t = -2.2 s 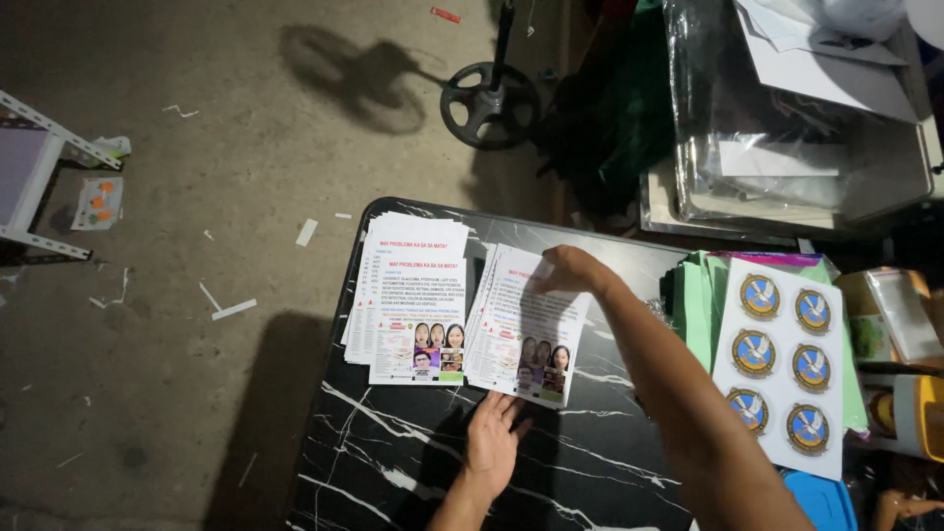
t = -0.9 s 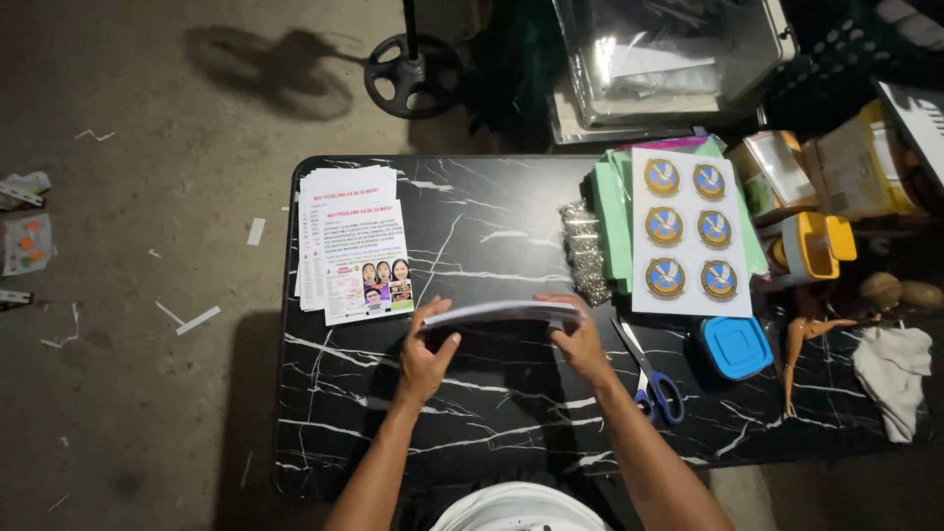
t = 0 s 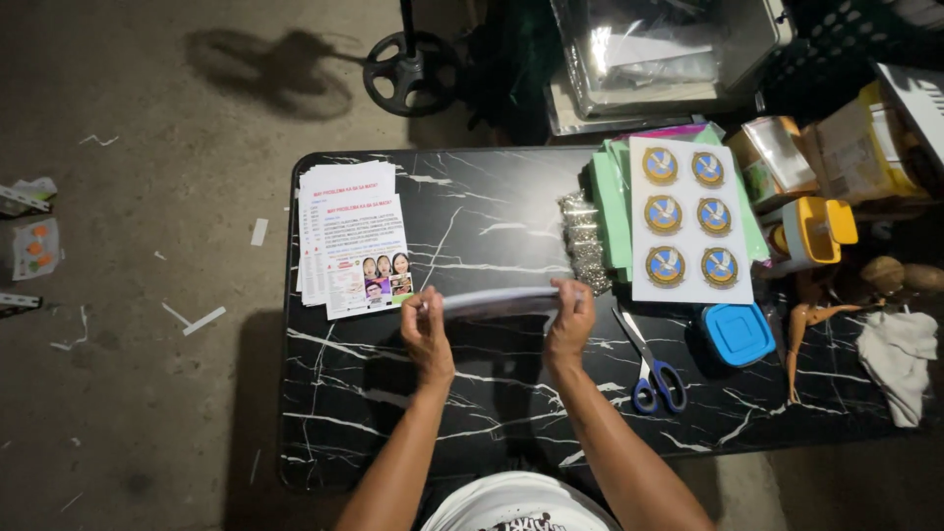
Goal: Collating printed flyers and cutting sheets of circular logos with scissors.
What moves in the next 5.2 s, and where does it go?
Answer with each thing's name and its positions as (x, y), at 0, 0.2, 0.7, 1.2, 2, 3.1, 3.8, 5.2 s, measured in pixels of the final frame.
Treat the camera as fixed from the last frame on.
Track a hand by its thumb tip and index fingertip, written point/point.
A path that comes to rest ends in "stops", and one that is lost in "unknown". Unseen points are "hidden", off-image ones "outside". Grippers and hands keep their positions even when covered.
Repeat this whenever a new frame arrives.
left hand: (434, 298)/(434, 298) (439, 300)/(436, 295) (442, 296)/(445, 295) (447, 303)/(448, 303) (447, 305)/(450, 301) (451, 301)/(445, 304) (450, 304)/(448, 308) (469, 325)/(460, 317)
right hand: (568, 284)/(560, 286) (567, 283)/(560, 280) (560, 286)/(554, 282) (561, 292)/(549, 292) (559, 292)/(545, 290) (553, 286)/(540, 291) (467, 333)/(474, 272) (503, 323)/(513, 304)

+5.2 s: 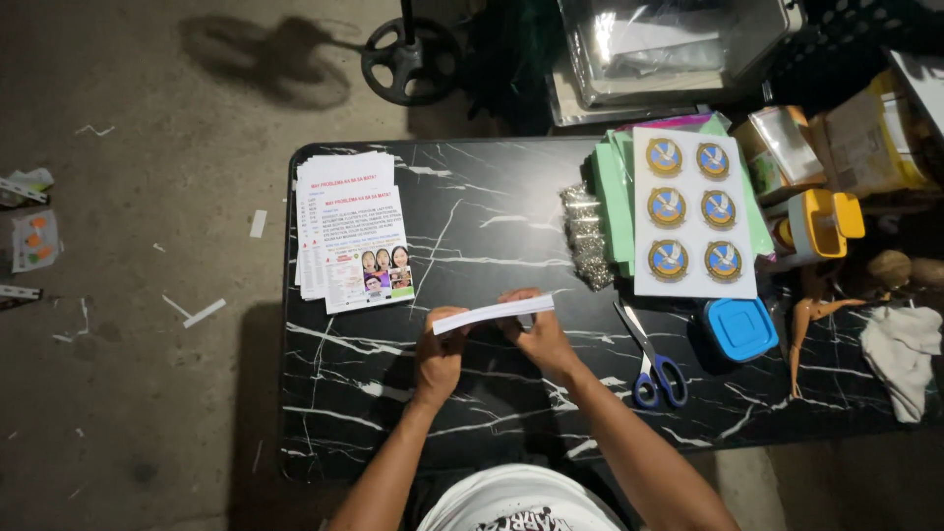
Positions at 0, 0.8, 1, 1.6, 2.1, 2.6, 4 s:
left hand: (466, 326)/(457, 318) (424, 334)/(426, 312) (438, 340)/(441, 322) (438, 319)/(437, 315) (442, 315)/(441, 326) (440, 316)/(441, 325) (436, 310)/(435, 323)
right hand: (501, 323)/(511, 305) (541, 320)/(532, 310) (533, 327)/(527, 315) (549, 304)/(540, 305) (469, 366)/(481, 309) (520, 345)/(540, 290) (477, 354)/(473, 293)

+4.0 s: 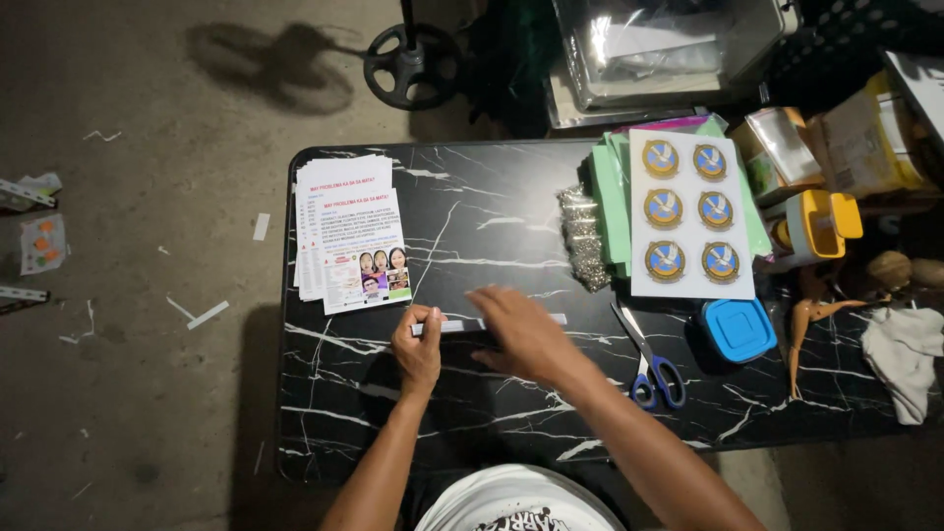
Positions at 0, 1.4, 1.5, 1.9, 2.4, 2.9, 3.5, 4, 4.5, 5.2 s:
stack of printed flyers: (488, 323) (490, 316) (490, 313) (482, 321) (489, 307) (507, 338) (473, 247) (463, 217) (463, 221) (458, 231)
thicker stack of printed flyers: (351, 235) (351, 235) (351, 235) (351, 235) (351, 235) (351, 235) (351, 235) (351, 235) (351, 235) (328, 251)
left hand: (435, 309)/(435, 322) (470, 331)/(460, 324) (469, 329)/(455, 319) (462, 322)/(461, 313) (457, 322)/(452, 307) (450, 357)/(457, 352) (455, 296)/(456, 286) (415, 366)/(419, 358) (405, 359)/(409, 351) (355, 329)/(346, 324)
right hand: (476, 353)/(472, 292) (509, 324)/(509, 307) (510, 324)/(512, 307) (517, 347)/(516, 324) (538, 329)/(535, 317) (546, 315)/(535, 307) (501, 267)/(502, 264) (488, 216)/(489, 213) (489, 228)/(500, 228) (343, 209)/(338, 161)

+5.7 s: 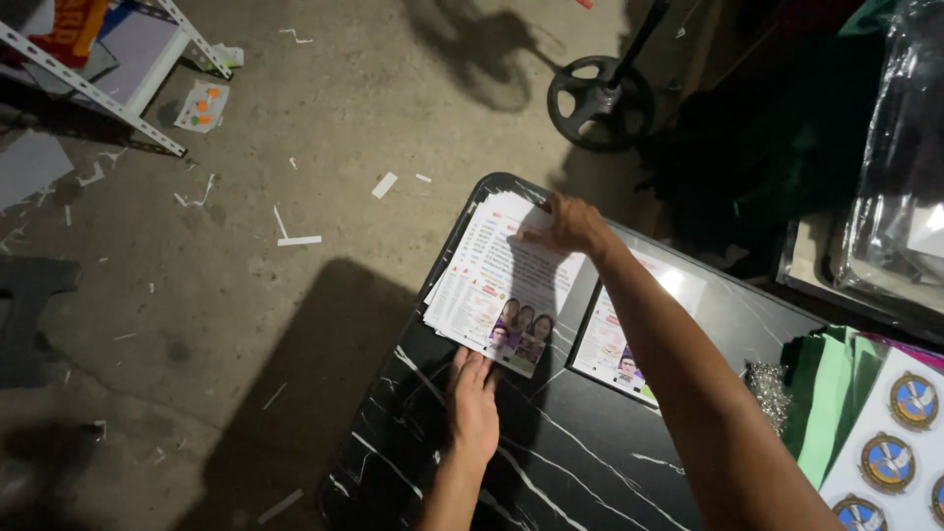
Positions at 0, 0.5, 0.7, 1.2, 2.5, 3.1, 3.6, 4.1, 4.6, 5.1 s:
thicker stack of printed flyers: (506, 282) (505, 282) (509, 280) (532, 337) outside (680, 512) (678, 513) outside outside (661, 530)
left hand: (473, 356)/(472, 335) (473, 354)/(478, 333) (475, 353)/(482, 332) (486, 364)/(476, 332) (610, 526)/(601, 495) (618, 493)/(613, 467) (621, 491)/(623, 481) (629, 515)/(632, 501) (627, 518)/(628, 501) (615, 495)/(605, 486)
right hand: (523, 234)/(549, 204) (521, 245)/(537, 225) (530, 246)/(540, 226) (597, 369)/(602, 319) outside outside/(726, 521) outside/(722, 517) outside/(717, 526) outside/(719, 527) outside/(714, 528)

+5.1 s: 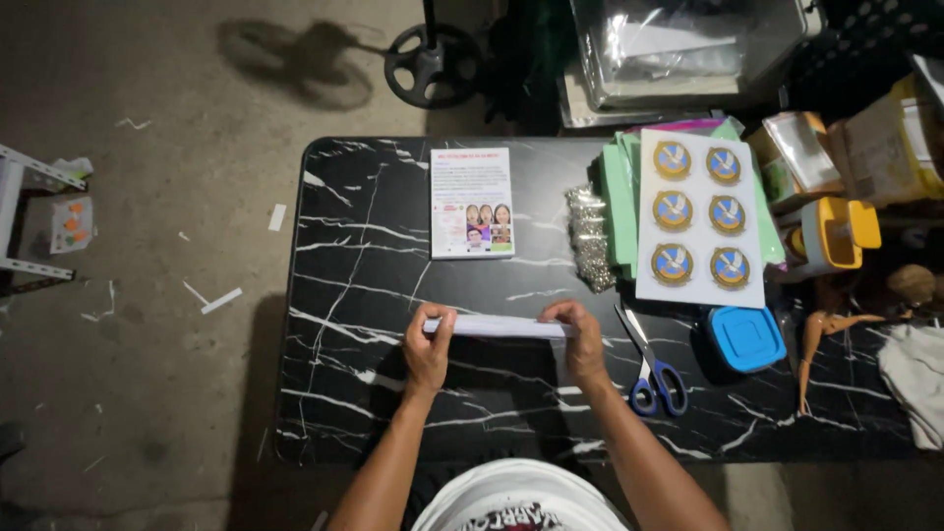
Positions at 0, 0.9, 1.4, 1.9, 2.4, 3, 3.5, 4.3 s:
thicker stack of printed flyers: (499, 326) (499, 330) (515, 321) (524, 344) (520, 335) (524, 336) (531, 334) (532, 331)
left hand: (450, 314)/(448, 315) (477, 352)/(475, 331) (489, 335)/(481, 325) (504, 340)/(484, 311) (498, 332)/(487, 324) (486, 341)/(481, 325) (482, 344)/(481, 322) (487, 319)/(481, 324)
right hand: (586, 308)/(554, 317) (526, 348)/(520, 331) (529, 336)/(542, 316) (534, 347)/(558, 309) (538, 341)/(544, 314) (580, 349)/(562, 325) (569, 348)/(579, 326) (574, 343)/(579, 333)

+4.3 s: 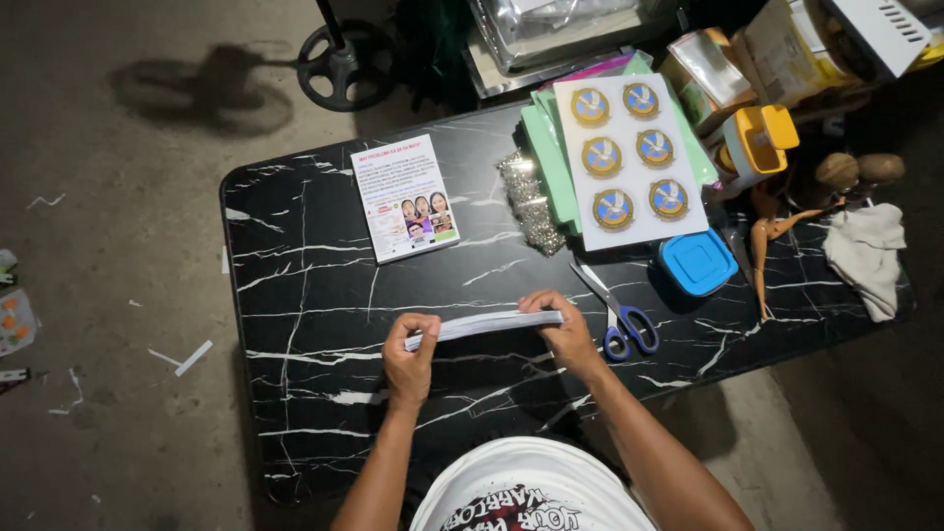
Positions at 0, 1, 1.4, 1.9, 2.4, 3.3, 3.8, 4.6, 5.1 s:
thicker stack of printed flyers: (484, 323) (482, 322) (483, 326) (490, 331) (537, 335) (548, 351) (553, 335) (546, 340) (543, 342)
left hand: (435, 323)/(431, 328) (430, 322)/(424, 317) (432, 328)/(433, 331) (434, 337)/(435, 337) (505, 353)/(503, 325) (529, 352)/(522, 341) stops
right hand: (530, 324)/(531, 314) (541, 310)/(533, 307) (535, 319)/(535, 315) (484, 335)/(483, 329) (565, 362)/(561, 346) (587, 367)/(626, 305) (557, 383)/(588, 331) (553, 396)/(572, 342) (594, 365)/(632, 308)

